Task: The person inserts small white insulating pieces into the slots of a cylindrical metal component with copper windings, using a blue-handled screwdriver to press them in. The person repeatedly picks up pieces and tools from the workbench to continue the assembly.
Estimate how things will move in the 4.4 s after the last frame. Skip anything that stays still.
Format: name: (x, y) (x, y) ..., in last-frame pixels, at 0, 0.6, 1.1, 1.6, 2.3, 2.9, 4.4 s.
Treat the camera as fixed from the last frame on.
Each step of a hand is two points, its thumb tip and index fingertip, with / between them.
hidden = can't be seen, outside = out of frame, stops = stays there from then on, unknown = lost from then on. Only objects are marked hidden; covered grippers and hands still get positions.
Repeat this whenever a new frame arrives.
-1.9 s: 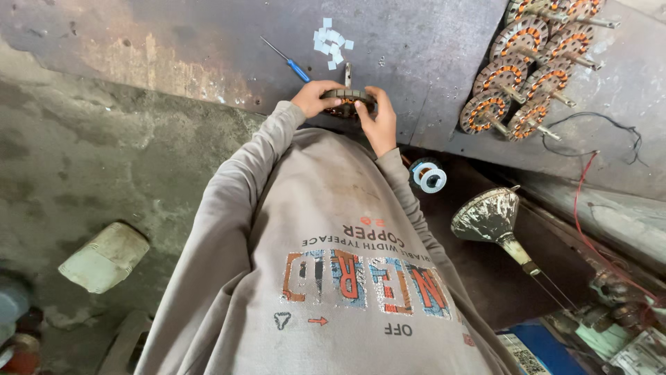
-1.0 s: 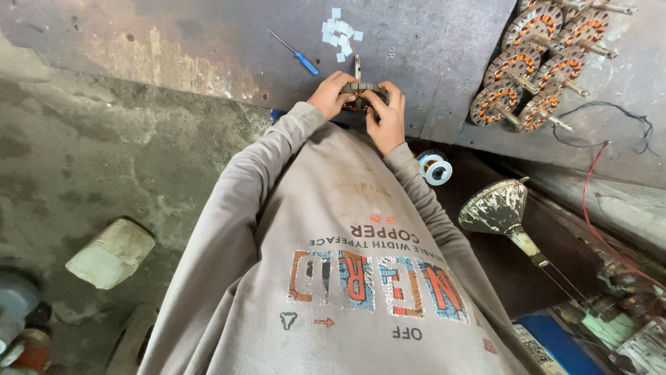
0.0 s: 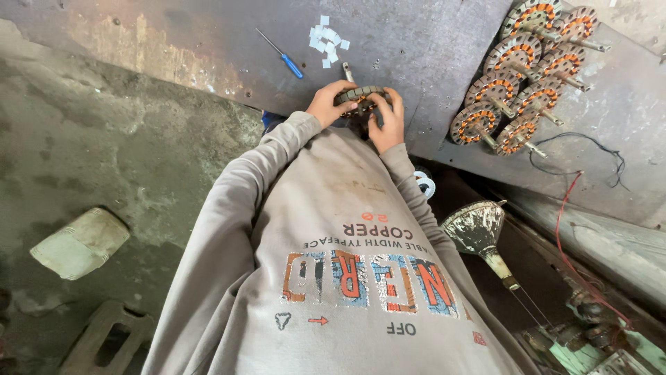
round metal stator with copper windings and shaft: (360, 99) (362, 94) (373, 124) (398, 118) (438, 192) (424, 185) (430, 198)
blue-handled screwdriver: (283, 55) (283, 55) (283, 55) (283, 55) (283, 55) (283, 55) (495, 197)
left hand: (356, 105)/(357, 85) (361, 99)/(359, 84) (371, 113)/(372, 102) (386, 139)/(382, 85) (442, 212)/(478, 172) (427, 199)/(437, 171) (421, 210)/(439, 187)
right hand: (372, 115)/(370, 93) (367, 96)/(371, 90) (396, 112)/(391, 96) (439, 120)/(426, 105) (474, 188)/(449, 160) (488, 182)/(449, 162) (515, 232)/(515, 231)

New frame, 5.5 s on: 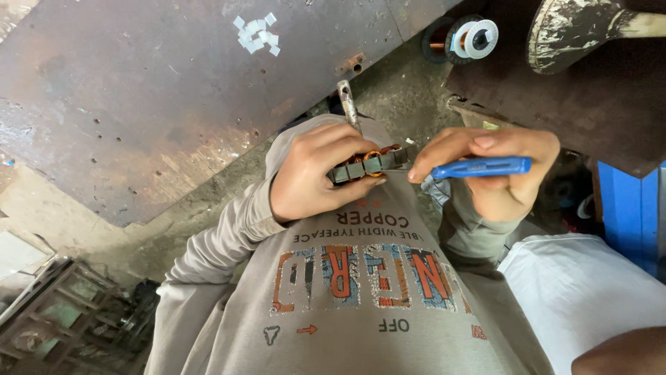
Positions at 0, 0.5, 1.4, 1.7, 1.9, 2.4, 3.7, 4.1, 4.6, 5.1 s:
round metal stator with copper windings and shaft: (367, 165) (365, 165) (360, 156) (358, 154) (359, 153) (347, 148) (328, 136) (362, 120) (384, 140) (381, 147)
blue-handled screwdriver: (442, 171) (407, 204) (461, 154) (462, 139) (436, 136) (384, 142) outside stops
small white insulating piece: hidden hidden hidden hidden hidden hidden hidden outside (410, 144) (406, 151)
left hand: (372, 182)/(372, 153) (371, 180)/(373, 150) (366, 174)/(363, 150) (364, 170)/(359, 148) (364, 171)/(357, 148) (354, 164)/(346, 137) (329, 153)/(314, 143) (366, 132)/(352, 112) (392, 158)/(383, 133) (394, 163)/(385, 138)
right hand: (501, 182)/(471, 147) (447, 224)/(422, 168) (489, 152)/(500, 127) (490, 124)/(498, 105) (456, 125)/(463, 107) (365, 154)/(364, 118) outside outside (428, 152)/(424, 141) (421, 157)/(418, 150)

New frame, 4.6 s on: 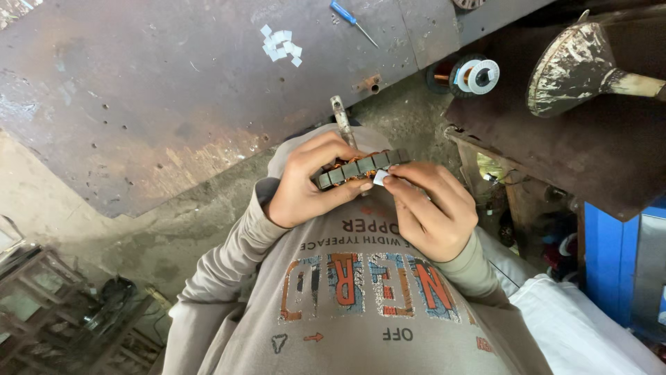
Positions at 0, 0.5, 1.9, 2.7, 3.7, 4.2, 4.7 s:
round metal stator with copper windings and shaft: (359, 169) (356, 175) (356, 181) (357, 193) (351, 161) (343, 156) (339, 149)
blue-handled screwdriver: (355, 23) (355, 23) (355, 23) (355, 23) (354, 8) (370, 2) (421, 8)
left hand: (364, 186)/(359, 162) (365, 191)/(360, 168) (366, 200)/(358, 168) (354, 214)/(355, 180) (351, 178)/(347, 149) (343, 171)/(336, 144) (349, 168)/(337, 140)
right hand: (397, 185)/(392, 176) (390, 189)/(387, 183) (361, 226)/(372, 146) (362, 236)/(374, 178) (353, 6)/outside (362, 9)/outside (411, 1)/outside

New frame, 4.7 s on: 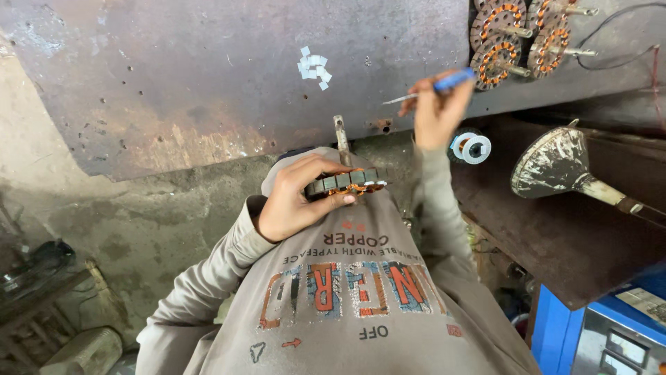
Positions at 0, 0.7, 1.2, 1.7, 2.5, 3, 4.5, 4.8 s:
round metal stator with copper windings and shaft: (346, 183) (364, 197) (362, 195) (364, 199) (357, 186) (327, 184) (367, 184) (365, 192)
blue-handled screwdriver: (433, 87) (438, 206) (426, 232) (442, 239) (403, 192) (384, 60) stops
left hand: (350, 202)/(346, 175) (365, 215)/(368, 187) (364, 213)/(364, 187) (368, 217)/(371, 188) (361, 203)/(359, 177) (333, 199)/(322, 174) (367, 201)/(369, 175) (367, 210)/(370, 181)
right hand: (426, 80)/(441, 79) (424, 204)/(446, 191) (403, 229)/(423, 221) (417, 240)/(429, 221) (410, 193)/(434, 175) (376, 58)/(387, 39) (400, 200)/(401, 192) (396, 209)/(399, 201)

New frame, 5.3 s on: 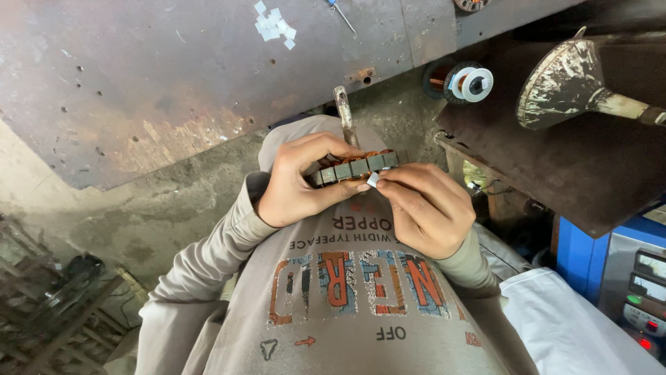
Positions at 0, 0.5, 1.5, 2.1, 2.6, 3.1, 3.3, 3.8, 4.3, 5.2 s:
round metal stator with copper windings and shaft: (356, 169) (360, 171) (361, 163) (360, 174) (359, 176) (363, 176) (364, 174) (354, 172) (356, 188) (363, 188)
left hand: (360, 188)/(358, 158) (364, 187)/(361, 161) (371, 181)/(368, 154) (370, 196)/(366, 163) (368, 195)/(368, 167) (371, 193)/(370, 170) (371, 191)/(369, 169) (368, 195)/(356, 161) (362, 211)/(351, 176) (360, 222)/(358, 181)
right hand: (389, 185)/(386, 180) (393, 189)/(381, 181) (402, 194)/(384, 183) (399, 191)/(390, 190) (395, 189)/(394, 189) (404, 194)/(390, 187) (405, 201)/(387, 186) (380, 182)/(405, 150) (380, 212)/(372, 162) (362, 238)/(373, 179)

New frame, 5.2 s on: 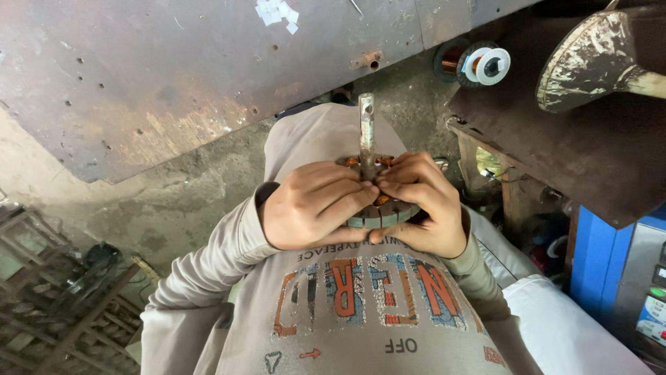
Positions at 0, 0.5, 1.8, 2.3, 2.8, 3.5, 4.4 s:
round metal stator with copper windings and shaft: (373, 198) (370, 197) (369, 187) (334, 201) (319, 206) (315, 165) (303, 144)
blue-handled screwdriver: (354, 4) (354, 4) (354, 4) (354, 4) (354, 4) (354, 4) outside
left hand: (370, 234)/(368, 193) (366, 231)/(364, 190) (357, 230)/(358, 187) (301, 245)/(313, 219) (305, 229)/(300, 220) (313, 186)/(307, 148) (302, 142)/(305, 113)
right hand: (372, 248)/(384, 189) (371, 246)/(384, 189) (357, 235)/(376, 192) (335, 217)/(342, 212) (323, 226)/(326, 218) (325, 187)/(344, 146) outside

